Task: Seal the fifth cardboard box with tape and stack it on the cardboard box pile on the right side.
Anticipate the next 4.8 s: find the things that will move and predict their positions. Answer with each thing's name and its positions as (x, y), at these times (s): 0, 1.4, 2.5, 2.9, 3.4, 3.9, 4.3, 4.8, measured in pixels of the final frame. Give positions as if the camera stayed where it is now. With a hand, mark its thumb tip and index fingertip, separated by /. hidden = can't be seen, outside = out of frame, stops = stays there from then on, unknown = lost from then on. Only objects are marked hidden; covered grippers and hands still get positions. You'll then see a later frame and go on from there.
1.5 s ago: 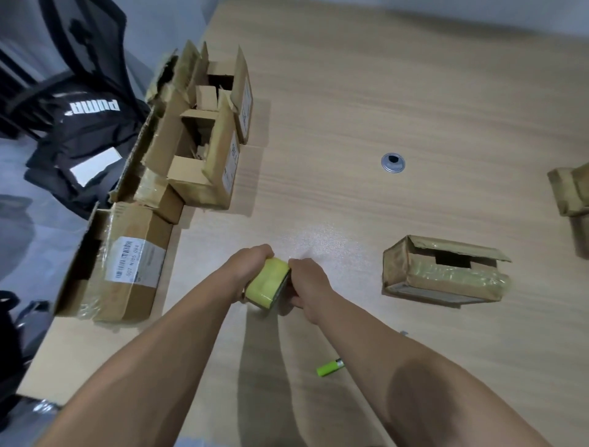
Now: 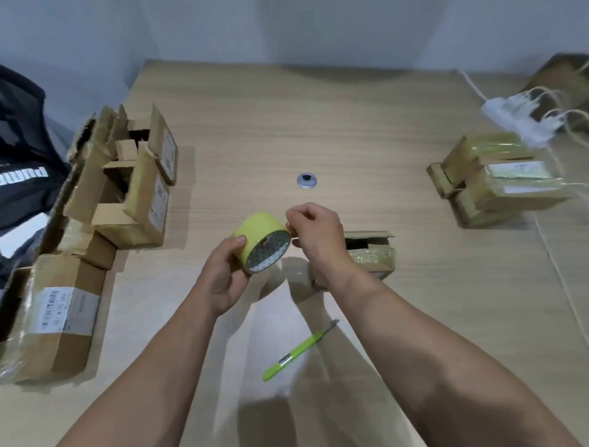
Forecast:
yellow tape roll: (262, 242) (356, 228) (381, 245) (382, 244) (386, 244) (384, 243) (364, 244) (357, 245)
small cardboard box: (364, 258) (364, 258) (364, 258) (359, 270) (365, 269) (358, 271) (360, 267) (352, 269)
left hand: (252, 240)/(258, 237) (356, 206)/(347, 219) (381, 231)/(362, 239) (383, 229)/(363, 238) (391, 226)/(368, 241) (389, 231)/(370, 240) (379, 232)/(357, 240) (371, 234)/(347, 240)
right hand: (290, 216)/(281, 219) (388, 230)/(378, 229) (404, 250)/(394, 248) (388, 249)/(389, 258) (386, 228)/(382, 233) (389, 236)/(376, 230) (387, 236)/(376, 232) (368, 228)/(357, 231)

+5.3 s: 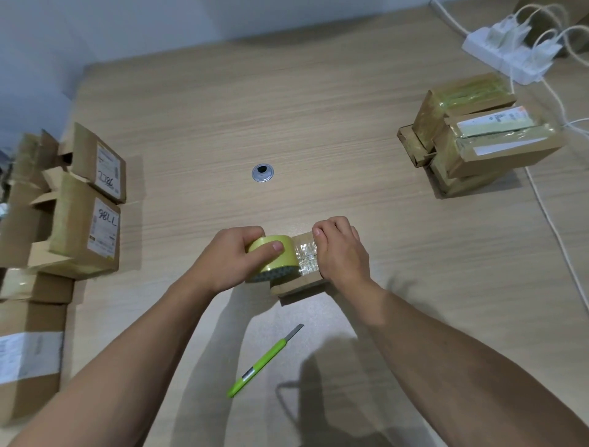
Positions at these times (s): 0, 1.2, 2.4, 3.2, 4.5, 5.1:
yellow tape roll: (272, 259) (250, 278) (299, 254) (335, 252) (265, 276) (278, 278)
small cardboard box: (306, 265) (298, 264) (315, 278) (343, 280) (326, 271) (326, 277)
left hand: (279, 244)/(252, 257) (261, 262)/(242, 281) (284, 242)/(274, 258) (335, 235)/(309, 257) (291, 255)/(263, 272) (299, 259)/(280, 267)
right hand: (320, 230)/(314, 233) (320, 228)/(314, 232) (346, 234)/(345, 224) (349, 223)/(343, 240) (347, 226)/(340, 237) (327, 220)/(340, 224)

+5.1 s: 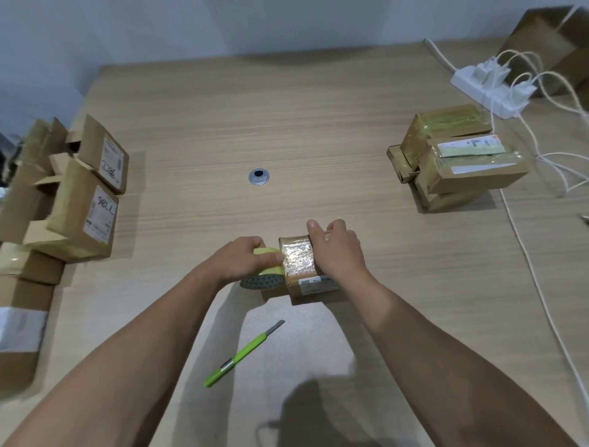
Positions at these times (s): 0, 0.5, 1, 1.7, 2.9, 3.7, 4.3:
yellow tape roll: (263, 270) (257, 262) (286, 248) (334, 245) (290, 253) (237, 260) (254, 278)
small cardboard box: (307, 267) (305, 261) (306, 266) (319, 272) (311, 272) (303, 269) (302, 271)
left hand: (284, 253)/(267, 260) (248, 249)/(246, 260) (271, 238)/(267, 248) (331, 237)/(320, 248) (304, 246)/(283, 252) (257, 242)/(235, 257) (267, 260)/(253, 273)
right hand: (314, 220)/(327, 226) (321, 216)/(324, 233) (339, 225)/(337, 231) (351, 240)/(336, 232) (330, 230)/(321, 219) (326, 241)/(317, 245) (321, 235)/(318, 245)

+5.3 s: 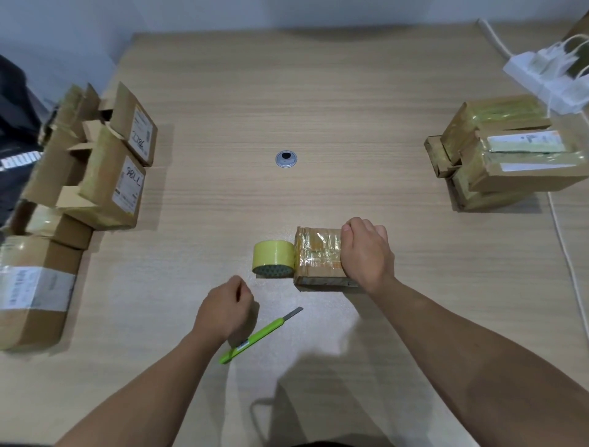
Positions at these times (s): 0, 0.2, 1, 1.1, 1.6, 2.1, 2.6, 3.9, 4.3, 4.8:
yellow tape roll: (274, 259) (274, 259) (274, 259) (274, 259) (274, 259) (274, 259) (274, 259) (264, 266) (253, 285) (207, 317)
green utility knife: (261, 335) (269, 328) (242, 239) (246, 236) (251, 225) (224, 255) (248, 308) (243, 323) stops
left hand: (245, 288)/(243, 298) (266, 334)/(261, 322) (261, 243)/(254, 236) (268, 241)/(260, 233) (271, 227)/(263, 221) (225, 257)/(218, 255) (249, 287)/(235, 282) (267, 237)/(270, 241) (247, 252)/(251, 258) (181, 290)/(196, 284)
right hand: (351, 224)/(346, 234) (351, 224)/(347, 234) (352, 224)/(347, 234) (351, 224)/(347, 234) (352, 225)/(347, 233) (351, 224)/(346, 233) (351, 224)/(347, 233) (349, 223)/(346, 231) (277, 237)/(273, 222) (200, 280)/(197, 289)

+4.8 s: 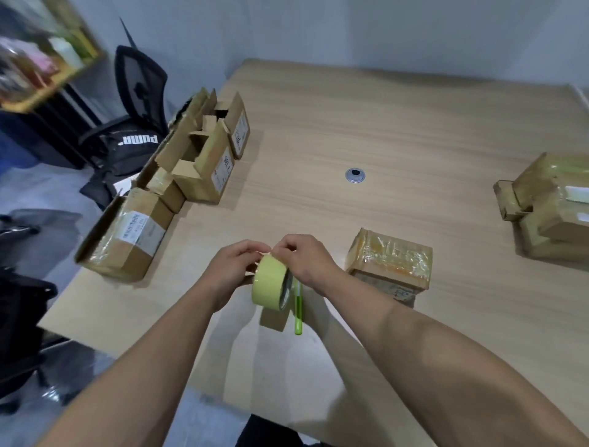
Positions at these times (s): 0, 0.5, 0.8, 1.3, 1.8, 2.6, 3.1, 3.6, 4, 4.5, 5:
yellow tape roll: (272, 282) (242, 272) (236, 257) (235, 266) (233, 268) (228, 261) stops
left hand: (257, 254)/(270, 252) (234, 265)/(241, 268) (224, 265)/(232, 271) (219, 276)/(222, 277) (215, 268)/(220, 273) (229, 195)/(231, 202) (307, 230)/(310, 237) (386, 235)/(376, 240) (385, 248)/(371, 238) (363, 247)/(356, 235) (383, 240)/(366, 246)
right hand: (275, 249)/(272, 256) (251, 244)/(246, 250) (255, 226)/(251, 231) (254, 230)/(252, 234) (254, 232)/(261, 232) (267, 214)/(264, 220) (346, 227)/(339, 231) (425, 251)/(439, 247) (399, 246)/(427, 250) (418, 253)/(426, 248) (406, 243)/(425, 252)

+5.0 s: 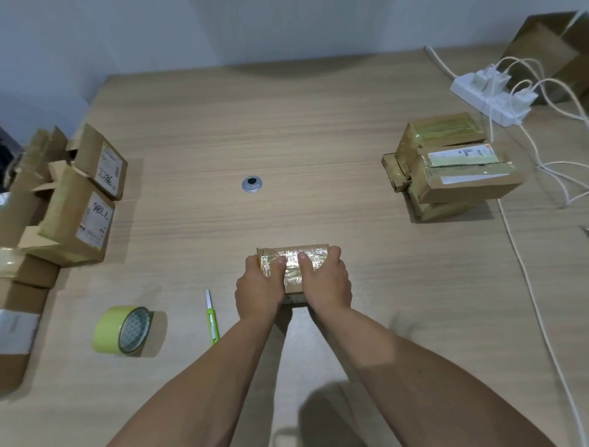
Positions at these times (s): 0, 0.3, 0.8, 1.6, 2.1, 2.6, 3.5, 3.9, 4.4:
small cardboard box: (293, 273) (293, 273) (293, 273) (293, 274) (293, 274) (295, 274) (289, 279) (280, 279) (279, 280)
left hand: (279, 256)/(267, 264) (272, 255)/(266, 262) (267, 249)/(263, 261) (254, 256)/(263, 276) (274, 265)/(270, 253) (264, 266)/(263, 255) (261, 263)/(270, 268) (264, 266)/(265, 264) (254, 268)/(267, 268)
right hand: (303, 252)/(326, 252) (310, 251)/(327, 251) (305, 250)/(326, 252) (319, 251)/(324, 256) (311, 260)/(330, 248) (330, 257)/(330, 246) (299, 254)/(301, 255) (283, 260)/(295, 254) (299, 256)/(307, 244)

